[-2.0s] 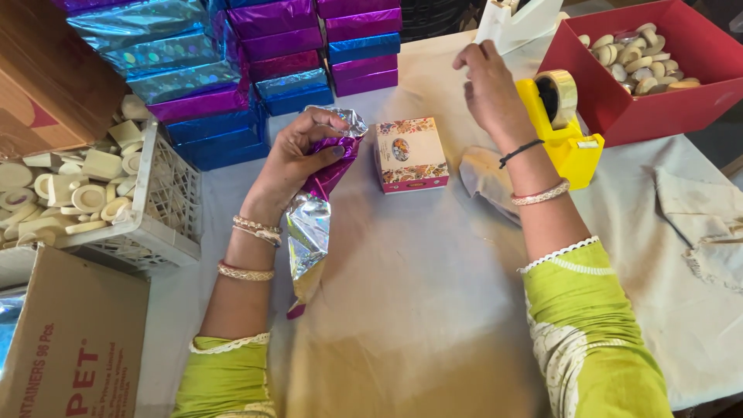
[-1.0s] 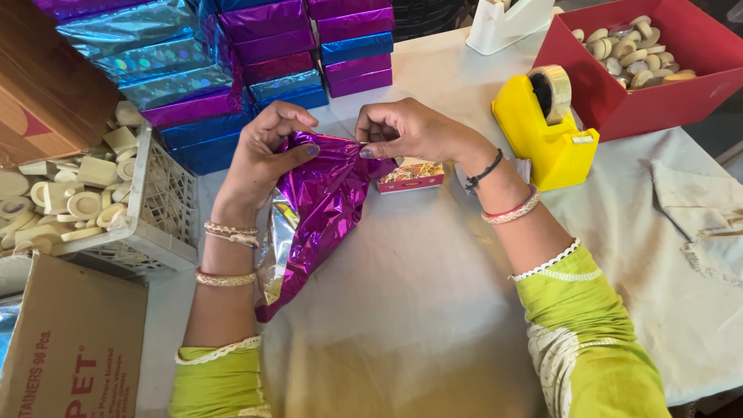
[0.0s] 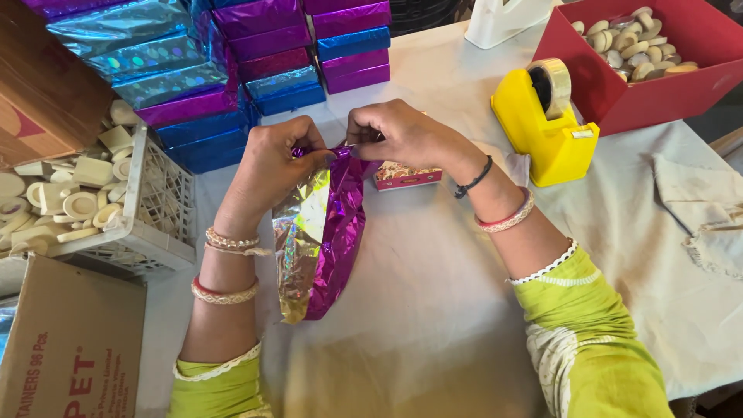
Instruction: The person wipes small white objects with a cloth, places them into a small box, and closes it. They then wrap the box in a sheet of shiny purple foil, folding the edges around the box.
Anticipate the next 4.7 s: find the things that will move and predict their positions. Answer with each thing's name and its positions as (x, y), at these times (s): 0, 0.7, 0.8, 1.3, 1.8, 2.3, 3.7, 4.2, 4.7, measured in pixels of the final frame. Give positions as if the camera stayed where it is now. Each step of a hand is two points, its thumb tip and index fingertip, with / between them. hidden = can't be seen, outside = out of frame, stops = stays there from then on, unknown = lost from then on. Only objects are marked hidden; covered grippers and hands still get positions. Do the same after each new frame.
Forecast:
shiny purple and silver foil sheet: (323, 229) (345, 255) (345, 255) (349, 258) (354, 254) (351, 235) (350, 242) (356, 244) (361, 228)
left hand: (332, 157)/(317, 153) (338, 159)/(320, 104) (335, 154)/(317, 105) (340, 164)/(332, 125) (331, 144)/(327, 138) (339, 152)/(326, 134) (334, 139)/(324, 132) (325, 135)/(324, 135) (328, 127)/(325, 132)
right hand: (358, 155)/(359, 144) (346, 149)/(345, 137) (345, 145)/(345, 136) (351, 146)/(354, 139) (357, 131)/(359, 127) (353, 135)/(357, 128) (351, 141)/(350, 126) (348, 149)/(349, 135) (350, 148)/(357, 135)

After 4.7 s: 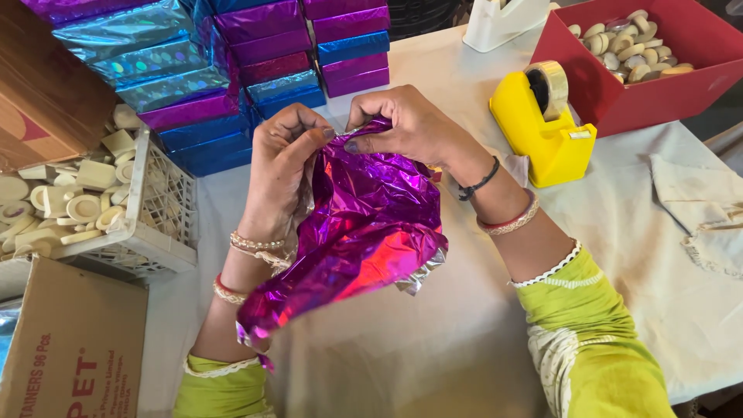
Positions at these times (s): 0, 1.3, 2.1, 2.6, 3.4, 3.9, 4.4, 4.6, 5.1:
shiny purple and silver foil sheet: (360, 230) (339, 148) (392, 168) (394, 156) (356, 147) (364, 152) (384, 156) (372, 150) (390, 154)
left hand: (327, 130)/(324, 135) (272, 154)/(274, 144) (374, 179)/(357, 147) (333, 154)/(330, 155) (278, 128)/(280, 116) (409, 201)/(410, 187) (424, 218)/(424, 210) (403, 189)/(409, 167) (414, 226)/(418, 169)
right hand: (349, 151)/(356, 138) (407, 91)/(397, 88) (400, 103)/(398, 101) (417, 93)/(428, 85) (409, 109)/(423, 109) (420, 108)/(431, 108) (426, 110)/(439, 108) (422, 109)/(433, 109) (436, 94)/(447, 71)

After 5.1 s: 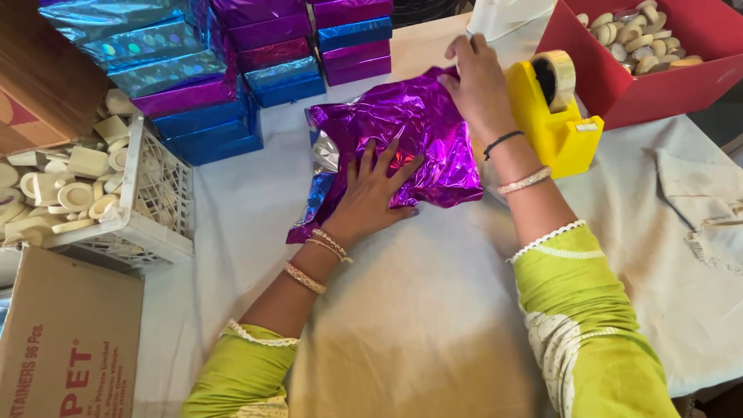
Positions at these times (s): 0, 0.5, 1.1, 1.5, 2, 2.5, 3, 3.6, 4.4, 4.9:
shiny purple and silver foil sheet: (392, 142) (357, 168) (373, 146) (361, 157) (362, 161) (360, 160) (358, 153) (357, 156) (350, 153) (349, 185)
left hand: (415, 216)/(421, 157) (419, 213)/(417, 166) (413, 195)/(415, 155) (328, 160)/(318, 137) (295, 141)/(281, 128) (289, 141)/(280, 130) (278, 139)/(278, 132) (298, 118)/(290, 100) (351, 224)/(345, 153) (325, 220)/(324, 159)
right hand: (442, 79)/(453, 55) (341, 105)/(359, 94) (365, 121)/(378, 120) (368, 133)/(375, 118) (370, 133)/(374, 103) (368, 134)/(373, 103) (368, 137)/(375, 107) (370, 134)/(376, 104) (401, 117)/(400, 95) (402, 138)/(392, 122)

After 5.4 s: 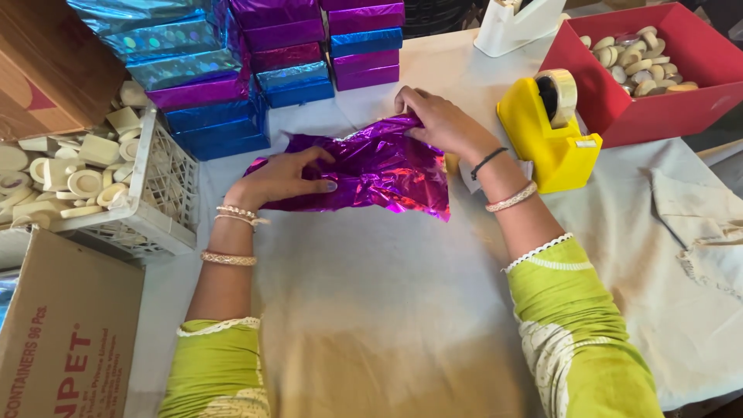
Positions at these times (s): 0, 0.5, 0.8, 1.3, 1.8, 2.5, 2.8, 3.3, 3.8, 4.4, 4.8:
shiny purple and silver foil sheet: (362, 171) (379, 173) (372, 162) (359, 174) (364, 128) (413, 191) (368, 190) (363, 199) (362, 200) (361, 197) (352, 203)
small floral white and pink box: (407, 144) (407, 144) (407, 144) (407, 144) (407, 144) hidden hidden hidden (412, 134) (461, 88) (355, 135)
left hand: (333, 189)/(331, 162) (343, 189)/(347, 184) (308, 159)/(317, 149) (311, 155)/(324, 152) (334, 132)/(347, 116) (358, 164)/(365, 144) (319, 166)/(318, 137) (402, 192)/(390, 152) (407, 212)/(400, 162) (405, 219)/(406, 172) (408, 214)/(406, 176)
right hand: (410, 133)/(404, 108) (410, 124)/(404, 94) (444, 69)/(384, 77) (395, 144)/(377, 102) (433, 79)/(432, 62) (440, 86)/(407, 63) (446, 124)/(413, 118) (454, 150)/(426, 136) (416, 134)/(430, 128) (485, 68)/(492, 42) (368, 124)/(372, 88)

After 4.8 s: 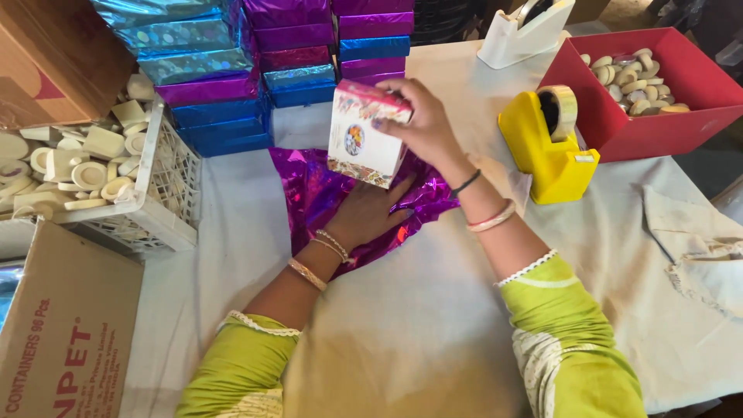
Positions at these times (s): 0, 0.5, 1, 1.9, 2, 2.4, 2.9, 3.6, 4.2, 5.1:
shiny purple and silver foil sheet: (354, 203) (360, 206) (370, 190) (354, 194) (354, 194) (362, 175) (357, 163) (359, 162) (347, 164) (349, 166)
small floral white and pink box: (368, 134) (382, 127) (395, 125) (365, 154) (365, 155) (373, 176) (365, 169) (364, 163) stops
left hand: (410, 216)/(408, 179) (409, 217)/(411, 192) (359, 196)/(353, 172) (354, 174)/(350, 135) (350, 174)/(348, 141) (351, 203)/(360, 180) (344, 207)/(352, 175) (356, 202)/(354, 169) (360, 200)/(356, 169) (360, 198)/(360, 172)
right hand: (375, 125)/(381, 89) (397, 111)/(400, 85) (399, 113)/(407, 81) (386, 172)/(367, 121) (400, 173)/(376, 110) (417, 157)/(419, 145) (423, 122)/(428, 118) (413, 125)/(427, 99) (369, 140)/(368, 99) (392, 123)/(395, 107)

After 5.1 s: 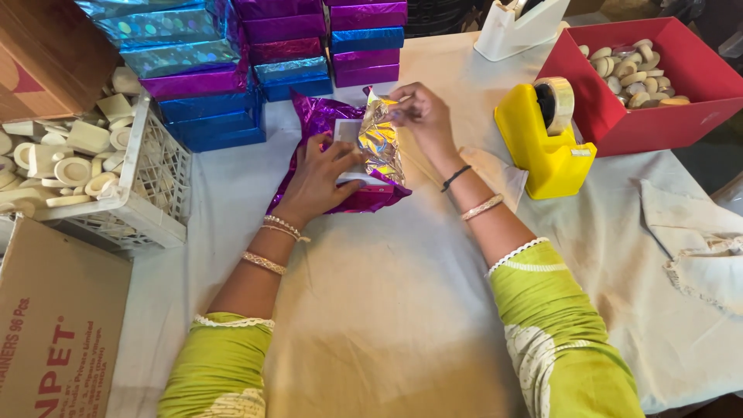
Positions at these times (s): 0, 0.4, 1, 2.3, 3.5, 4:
shiny purple and silver foil sheet: (348, 154) (350, 157) (344, 149) (346, 195) (349, 190) (348, 181)
small floral white and pink box: (360, 153) (359, 153) (353, 153) (351, 170) stops
left hand: (359, 187)/(360, 160) (357, 186)/(360, 160) (304, 161)/(303, 120) (338, 130)/(337, 122) (329, 146)/(336, 143) (324, 182)/(347, 149)
right hand: (392, 111)/(395, 95) (397, 115)/(401, 110) (353, 169)/(363, 144) (359, 212)/(362, 176) (362, 209)/(363, 185) (364, 200)/(362, 184)

